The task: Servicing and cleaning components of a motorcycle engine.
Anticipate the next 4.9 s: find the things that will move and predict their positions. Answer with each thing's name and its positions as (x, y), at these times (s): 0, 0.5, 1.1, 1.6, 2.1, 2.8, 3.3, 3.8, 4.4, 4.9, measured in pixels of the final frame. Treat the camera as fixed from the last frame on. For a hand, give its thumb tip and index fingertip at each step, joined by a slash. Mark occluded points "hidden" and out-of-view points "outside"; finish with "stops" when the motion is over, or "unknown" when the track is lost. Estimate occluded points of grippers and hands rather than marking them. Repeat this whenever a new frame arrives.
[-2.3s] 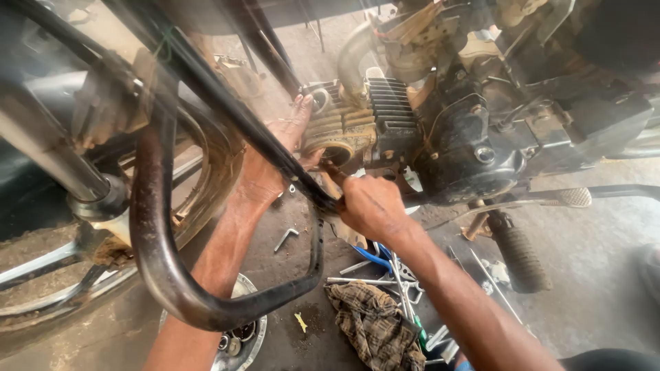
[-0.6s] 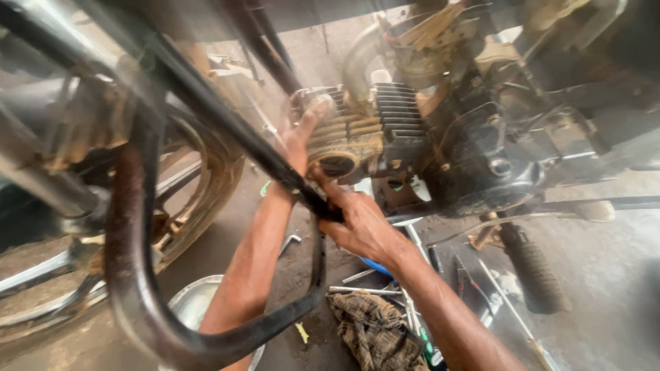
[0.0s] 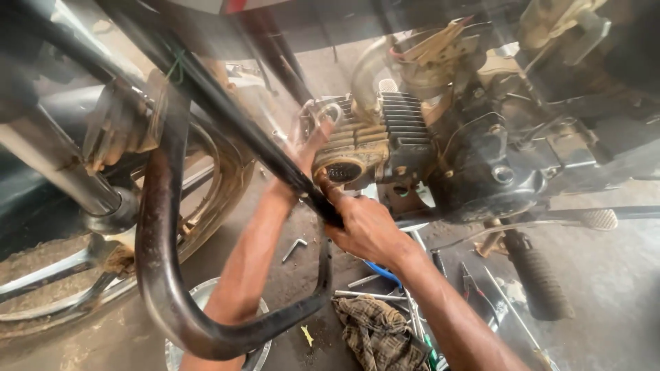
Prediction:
long thin bolt: hidden hidden hidden hidden hidden (344, 159) (338, 144) (346, 144) hidden hidden
left hand: (328, 135)/(305, 107) (334, 165)/(312, 112) (331, 143)/(321, 135) (308, 145)/(297, 126) (298, 130)/(281, 92) (307, 148)/(293, 101) (306, 143)/(294, 88) (284, 153)/(281, 152) (207, 278)/(212, 275) (237, 295)/(228, 291)
right hand: (333, 222)/(326, 186) (347, 219)/(345, 197) (251, 347)/(244, 334) (231, 361)/(233, 348) (397, 268)/(396, 267) (354, 203)/(354, 195) (322, 175)/(332, 166) (372, 234)/(387, 225) (374, 350)/(384, 337) (377, 340)/(385, 333)

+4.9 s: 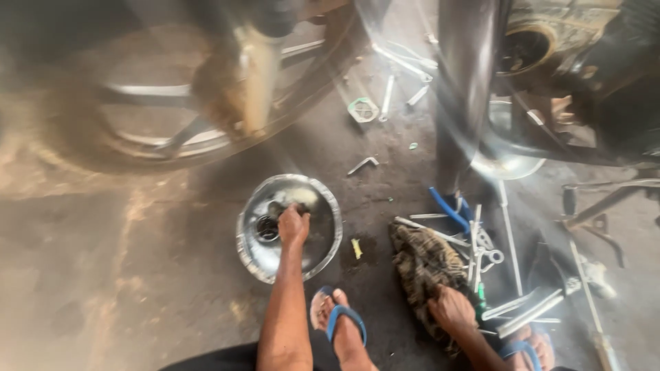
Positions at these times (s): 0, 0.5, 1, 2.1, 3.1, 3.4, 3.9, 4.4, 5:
small engine bolt: hidden hidden (519, 154) (538, 79) (551, 94) (547, 94) hidden hidden hidden
left hand: (306, 214)/(298, 207) (318, 222)/(312, 221) (533, 155)/(532, 148) (540, 69)/(529, 70) (550, 83)/(542, 84) (546, 81)/(535, 95) (643, 147)/(632, 131) outside outside
right hand: (431, 298)/(439, 295) (436, 285)/(441, 283) (584, 342)/(573, 315) outside/(622, 309) outside/(633, 301) outside/(631, 303) (636, 109)/(643, 83) (559, 78)/(579, 71) (555, 81)/(576, 66)

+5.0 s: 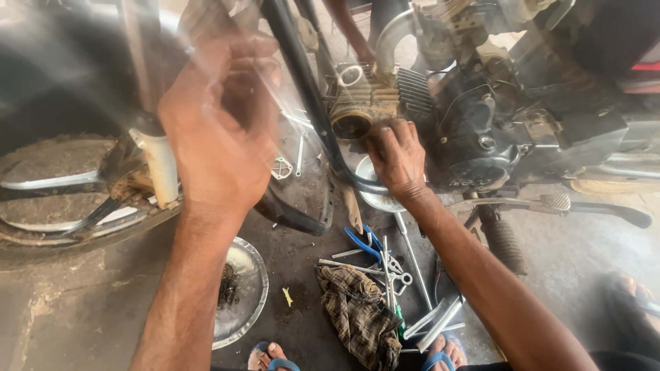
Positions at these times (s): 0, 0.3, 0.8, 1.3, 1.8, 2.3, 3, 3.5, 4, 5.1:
left hand: (261, 74)/(264, 48) (266, 65)/(262, 53) (265, 67)/(264, 52) (269, 56)/(266, 46) (265, 59)/(269, 53) (263, 58)/(265, 47) (255, 62)/(259, 51) (256, 60)/(261, 54) (242, 67)/(252, 56) (257, 67)/(251, 51)

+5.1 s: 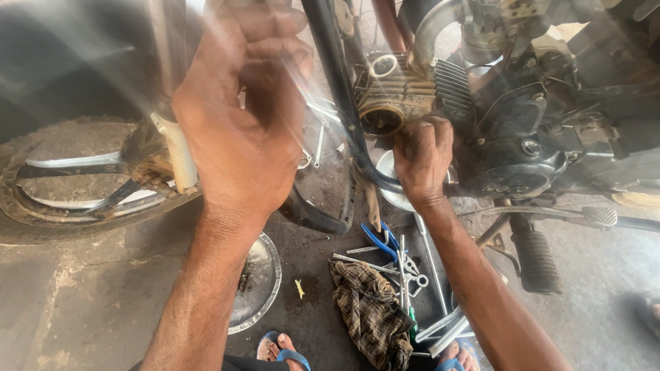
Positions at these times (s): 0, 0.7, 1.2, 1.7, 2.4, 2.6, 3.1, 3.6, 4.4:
left hand: (288, 58)/(283, 39) (277, 52)/(278, 44) (280, 46)/(281, 49) (277, 51)/(276, 46) (276, 50)/(278, 53) (278, 49)/(278, 50) (279, 50)/(277, 61) stops

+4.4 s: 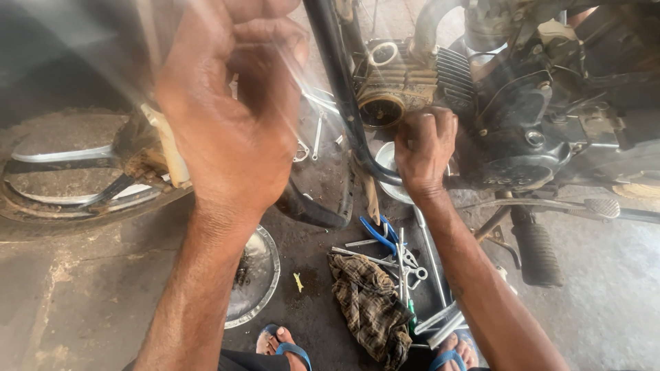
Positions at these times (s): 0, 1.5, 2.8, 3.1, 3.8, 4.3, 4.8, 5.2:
left hand: (279, 40)/(274, 45) (277, 35)/(276, 29) (271, 42)/(271, 34) (276, 42)/(269, 41) (279, 36)/(273, 40) (280, 34)/(273, 39) (281, 35)/(272, 44) (276, 39)/(271, 36)

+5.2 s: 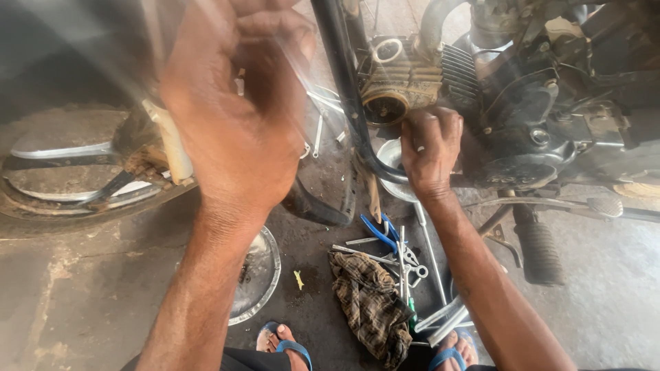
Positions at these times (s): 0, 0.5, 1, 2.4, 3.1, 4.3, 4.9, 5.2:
left hand: (290, 33)/(285, 29) (286, 28)/(286, 28) (283, 32)/(284, 36) (277, 38)/(285, 34) (281, 26)/(280, 49) (291, 200)/(288, 197) (300, 170)/(295, 172) (300, 179)/(293, 182)
right hand: (406, 124)/(412, 117) (409, 124)/(410, 117) (407, 126)/(408, 118) (410, 121)/(409, 114) (409, 115)/(412, 108) (381, 321)/(382, 311) (380, 322)/(385, 308) (382, 311)/(388, 299)

